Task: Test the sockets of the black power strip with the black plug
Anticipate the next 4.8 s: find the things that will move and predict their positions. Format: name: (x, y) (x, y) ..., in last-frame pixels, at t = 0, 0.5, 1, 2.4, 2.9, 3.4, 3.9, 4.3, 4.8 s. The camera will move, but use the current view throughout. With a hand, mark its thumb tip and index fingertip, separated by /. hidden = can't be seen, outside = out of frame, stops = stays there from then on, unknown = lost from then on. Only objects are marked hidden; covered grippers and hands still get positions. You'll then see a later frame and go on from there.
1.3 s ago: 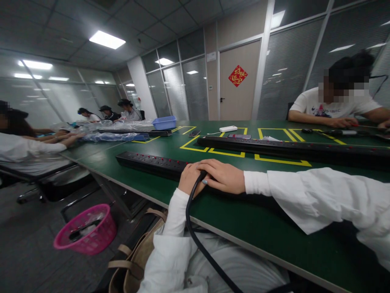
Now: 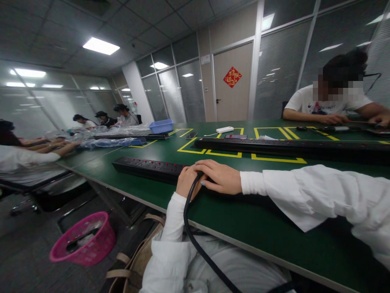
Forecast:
left hand: (203, 173)/(205, 171) (205, 174)/(204, 171) (204, 174)/(204, 171) (201, 176)/(203, 175) (200, 176)/(203, 173) (204, 176)/(203, 166) (210, 174)/(209, 164) (210, 174)/(210, 169) (210, 174)/(210, 168)

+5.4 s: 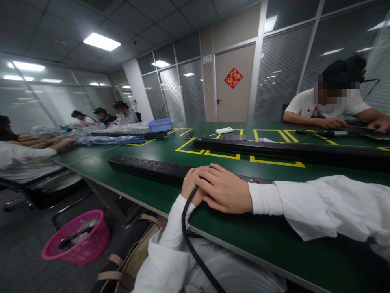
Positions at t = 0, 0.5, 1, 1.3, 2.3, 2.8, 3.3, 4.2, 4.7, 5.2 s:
black plug with cable: (199, 182) (206, 176) (214, 171) (216, 172) (213, 181) (214, 182) (204, 184) (206, 176) stops
left hand: (206, 178)/(211, 168) (213, 185)/(209, 172) (214, 186)/(209, 171) (209, 186)/(207, 169) unknown
right hand: (204, 198)/(196, 183) (201, 178)/(205, 177) (207, 174)/(206, 175) (211, 176)/(209, 179) (206, 189)/(215, 188) (207, 189)/(218, 187) (198, 192)/(207, 188) (207, 190)/(202, 172) (205, 185)/(202, 174) (205, 183)/(205, 170)

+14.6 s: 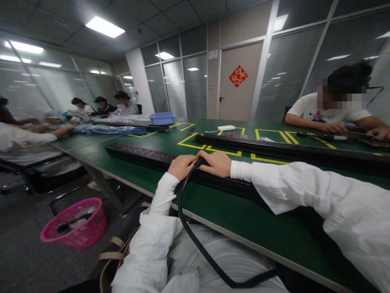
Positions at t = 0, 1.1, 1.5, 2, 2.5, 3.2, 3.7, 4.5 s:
black plug with cable: (200, 160) (201, 159) (202, 160) (202, 160) (203, 161) (208, 157) (212, 157) (206, 157)
right hand: (198, 167)/(199, 158) (199, 164)/(199, 156) (198, 165)/(200, 157) (199, 166)/(201, 156) (200, 165)/(202, 156) (204, 162)/(207, 160) (208, 161)/(209, 159) (203, 162)/(204, 160)

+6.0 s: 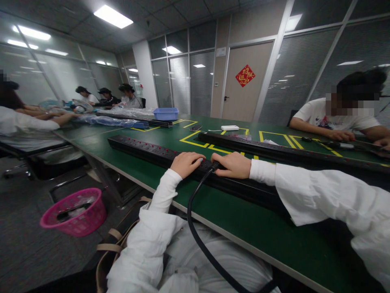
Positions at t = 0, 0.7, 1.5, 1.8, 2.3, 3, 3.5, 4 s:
left hand: (201, 159)/(205, 157) (211, 160)/(209, 163) stops

